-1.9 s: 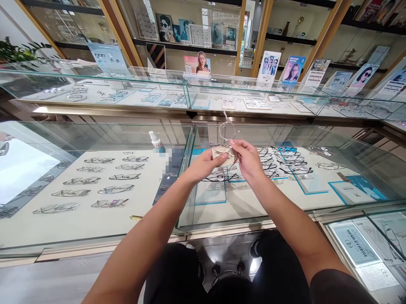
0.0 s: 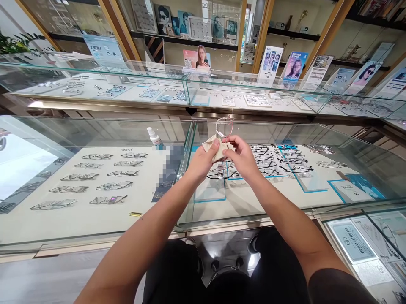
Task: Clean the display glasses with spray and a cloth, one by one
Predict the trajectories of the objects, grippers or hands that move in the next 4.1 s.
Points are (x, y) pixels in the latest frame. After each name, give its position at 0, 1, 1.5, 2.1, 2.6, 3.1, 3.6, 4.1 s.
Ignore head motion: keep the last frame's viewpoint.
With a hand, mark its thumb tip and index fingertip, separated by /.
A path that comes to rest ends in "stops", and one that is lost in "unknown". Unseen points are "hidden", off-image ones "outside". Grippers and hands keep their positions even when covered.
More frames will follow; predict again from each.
beige cleaning cloth: (215, 149) (220, 149) (221, 149) (221, 152) (221, 153) (216, 149) (211, 146) (197, 134)
left hand: (220, 140)/(224, 146) (215, 135)/(226, 141) (229, 148)/(228, 148) (230, 149)/(231, 146) (233, 154)/(232, 147) unknown
right hand: (222, 151)/(223, 143) (226, 143)/(229, 139) (230, 139)/(229, 141) (229, 139)/(229, 141) (230, 138)/(230, 141) (229, 139)/(229, 143) (228, 142)/(222, 142) (235, 137)/(231, 137)

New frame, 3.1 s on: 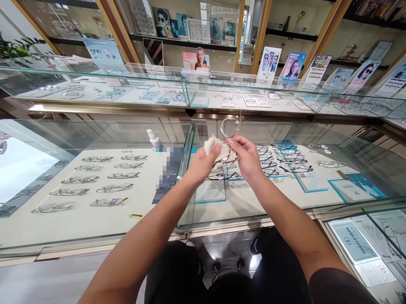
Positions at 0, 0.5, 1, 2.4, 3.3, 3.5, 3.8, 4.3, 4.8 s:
pink round-frame glasses: (229, 137) (225, 137) (221, 138) (221, 155) (214, 159) (218, 155) (226, 141) (241, 132) (241, 137)
beige cleaning cloth: (215, 150) (210, 147) (196, 136) (207, 144) (207, 144) (197, 139) (189, 140) (186, 146) (182, 154)
right hand: (228, 140)/(228, 143) (227, 143)/(221, 143) (234, 137)/(230, 138) (221, 152)/(224, 157) (215, 156)/(214, 158) (220, 151)/(220, 152) (232, 140)/(233, 141) (243, 131)/(243, 133) (243, 134)/(242, 134)

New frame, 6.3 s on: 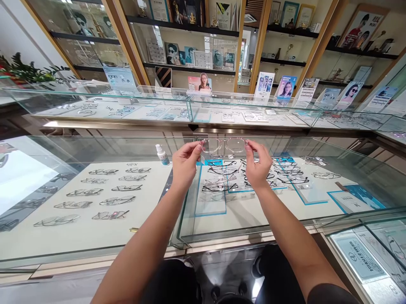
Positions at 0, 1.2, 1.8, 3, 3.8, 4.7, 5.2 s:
pink round-frame glasses: (224, 147) (223, 93) (223, 89) (226, 96) (223, 99) stops
left hand: (201, 145)/(203, 145) (191, 92)/(190, 88) (211, 109)/(195, 86) (218, 108)/(202, 87) (207, 115)/(196, 92) (212, 113)/(206, 91) (212, 114)/(206, 93)
right hand: (249, 148)/(244, 142) (258, 98)/(257, 98) (245, 109)/(254, 96) (243, 114)/(248, 91) (238, 113)/(243, 90) (240, 114)/(245, 95) (241, 114)/(244, 96)

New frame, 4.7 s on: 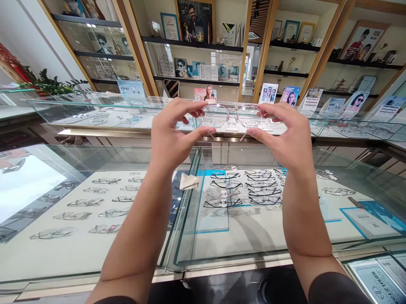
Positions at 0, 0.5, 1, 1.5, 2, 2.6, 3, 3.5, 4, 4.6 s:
left hand: (217, 128)/(212, 107) (217, 129)/(212, 108) (219, 129)/(213, 108) (223, 131)/(214, 113) (221, 130)/(214, 110) (215, 127)/(209, 104) (220, 132)/(206, 100) (213, 126)/(204, 99) (220, 126)/(206, 95) (219, 123)/(200, 97)
right hand: (247, 129)/(252, 109) (247, 129)/(251, 111) (248, 127)/(252, 109) (247, 130)/(250, 113) (247, 130)/(249, 112) (246, 126)/(249, 106) (246, 125)/(247, 100) (244, 125)/(248, 101) (247, 122)/(251, 97) (243, 119)/(250, 93)

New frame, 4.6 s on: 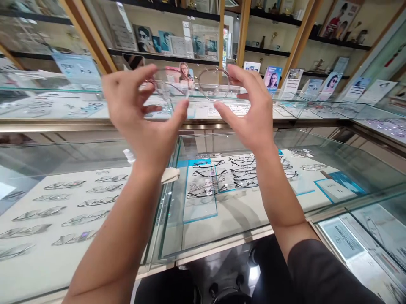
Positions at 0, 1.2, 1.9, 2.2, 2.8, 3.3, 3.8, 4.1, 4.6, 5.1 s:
pink round-frame glasses: (192, 87) (202, 151) (207, 159) (208, 161) (211, 171) (259, 140) (316, 159) (311, 158) hidden hidden
left hand: (186, 102)/(154, 65) (194, 160)/(181, 145) (201, 165)/(196, 150) (204, 168)/(201, 154) (208, 177)/(200, 149) (197, 165)/(188, 145) (196, 166)/(191, 146) (193, 164)/(190, 149) unknown
right hand: (215, 97)/(221, 62) (225, 145)/(217, 146) (217, 156)/(216, 155) (216, 161)/(215, 165) (215, 170)/(218, 172) (263, 139)/(263, 141) (323, 150)/(321, 151) (320, 151)/(317, 152) (319, 143)/(320, 145) (305, 144)/(310, 145)

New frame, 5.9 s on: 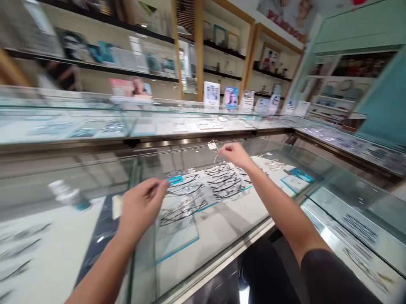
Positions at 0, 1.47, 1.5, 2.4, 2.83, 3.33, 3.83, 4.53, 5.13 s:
thin metal-frame glasses with tag: (219, 155) (184, 178) (184, 178) (186, 170) (179, 179) (182, 179) (202, 153) (201, 154) (190, 170)
small white spray bottle: (70, 195) (70, 195) (70, 195) (70, 195) (70, 195) (70, 195) (70, 195) (79, 194) (150, 186)
left hand: (169, 182)/(167, 191) (164, 178)/(161, 182) (162, 177)/(159, 181) (151, 181)/(148, 178) (183, 182)/(179, 186) (165, 178)/(160, 183) unknown
right hand: (219, 151)/(222, 154) (189, 178)/(189, 182) (189, 177)/(190, 182) (191, 169)/(190, 173) (186, 177)/(185, 180) (196, 164)/(194, 167) (203, 157)/(203, 157) (202, 159)/(203, 161) (189, 171)/(191, 174)

